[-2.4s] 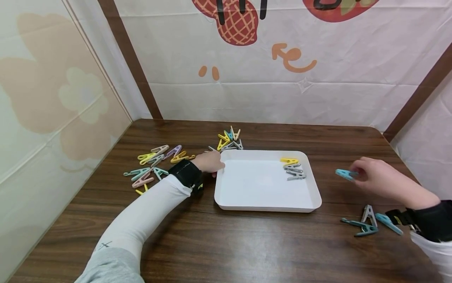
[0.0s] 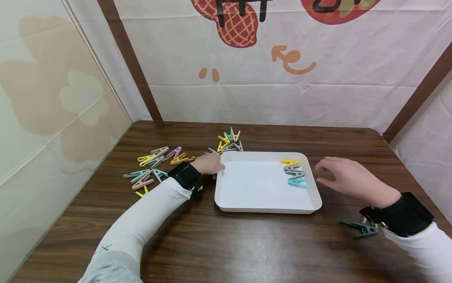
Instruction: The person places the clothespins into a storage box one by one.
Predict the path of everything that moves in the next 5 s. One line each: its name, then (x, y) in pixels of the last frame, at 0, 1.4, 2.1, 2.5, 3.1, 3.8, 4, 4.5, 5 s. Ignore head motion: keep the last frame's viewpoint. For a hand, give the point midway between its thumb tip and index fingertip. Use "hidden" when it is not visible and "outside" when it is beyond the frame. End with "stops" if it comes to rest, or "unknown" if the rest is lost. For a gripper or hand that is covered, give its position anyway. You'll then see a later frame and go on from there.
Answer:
dark green clothespin: (364, 230) (364, 233) (360, 233) (356, 229) (357, 231) (354, 226) (352, 226) (352, 224) (344, 194)
right hand: (309, 177) (345, 239) (348, 237) (339, 235) (339, 236) (333, 231) (337, 232) (335, 230) (324, 200)

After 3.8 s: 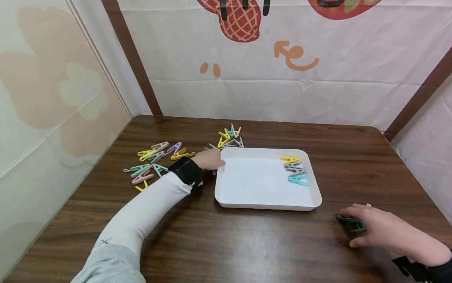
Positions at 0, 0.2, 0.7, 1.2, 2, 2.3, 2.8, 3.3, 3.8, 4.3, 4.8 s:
dark green clothespin: (354, 224) (352, 224) (351, 222) (345, 192) (300, 172) (296, 182) (294, 184) (294, 184) (298, 184) stops
right hand: (333, 228) (336, 229) (335, 228) (325, 197) (285, 176) (280, 186) (281, 188) (281, 187) (316, 168) (356, 206) (361, 219)

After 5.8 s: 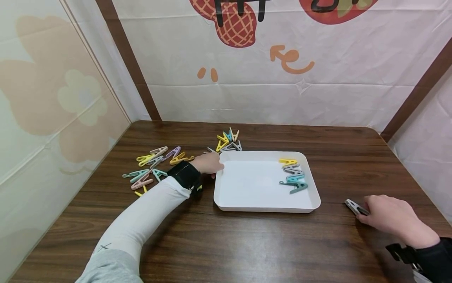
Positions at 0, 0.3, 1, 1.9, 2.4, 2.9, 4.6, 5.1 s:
grey clothespin: (355, 208) (345, 198) (302, 186) (299, 194) stops
right hand: (355, 215) (344, 201) (298, 188) (296, 195) (294, 192) (320, 181) unknown

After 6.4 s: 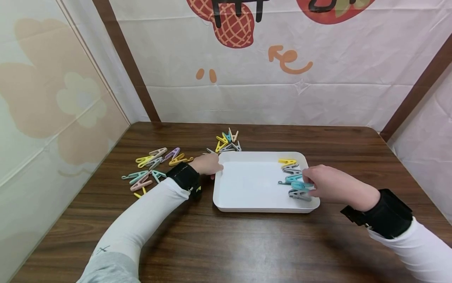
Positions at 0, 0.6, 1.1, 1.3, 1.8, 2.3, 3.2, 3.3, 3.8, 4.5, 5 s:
light blue clothespin: (302, 186) (296, 203) (298, 202) (298, 202) (300, 205) stops
left hand: (209, 171) (209, 171) (209, 170) (209, 171) (209, 171) (209, 171) (209, 171) (210, 172) (204, 152) (200, 152) (198, 153)
right hand: (298, 191) (294, 202) (297, 202) (297, 203) (292, 184) (297, 165) (295, 169) stops

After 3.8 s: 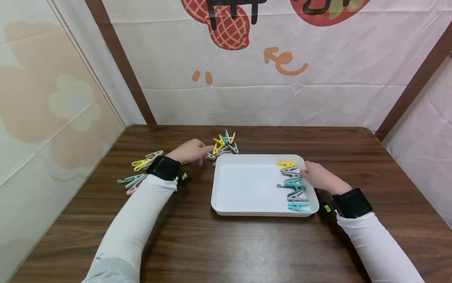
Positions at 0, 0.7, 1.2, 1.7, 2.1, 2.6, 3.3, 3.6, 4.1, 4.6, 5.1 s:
grey clothespin: (210, 156) (210, 157) (208, 157) (227, 145) (253, 160) (265, 165) (274, 167) (277, 167) (274, 169) stops
left hand: (200, 154) (197, 154) (195, 155) (215, 147) (239, 161) (252, 163) (268, 167) (263, 163) (216, 141) (210, 149) (201, 147)

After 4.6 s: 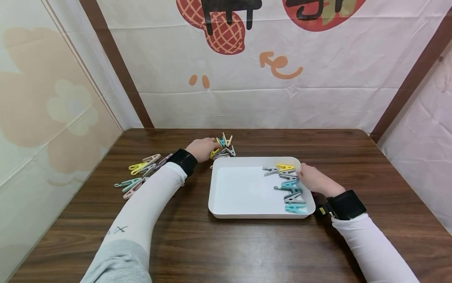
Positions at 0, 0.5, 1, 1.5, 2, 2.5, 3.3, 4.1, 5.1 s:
yellow clothespin: (215, 152) (208, 153) (206, 152) (207, 146) (223, 136) (261, 164) (279, 180) stops
left hand: (207, 151) (198, 150) (192, 152) (195, 148) (213, 139) (248, 166) (267, 179) (238, 148) (206, 161)

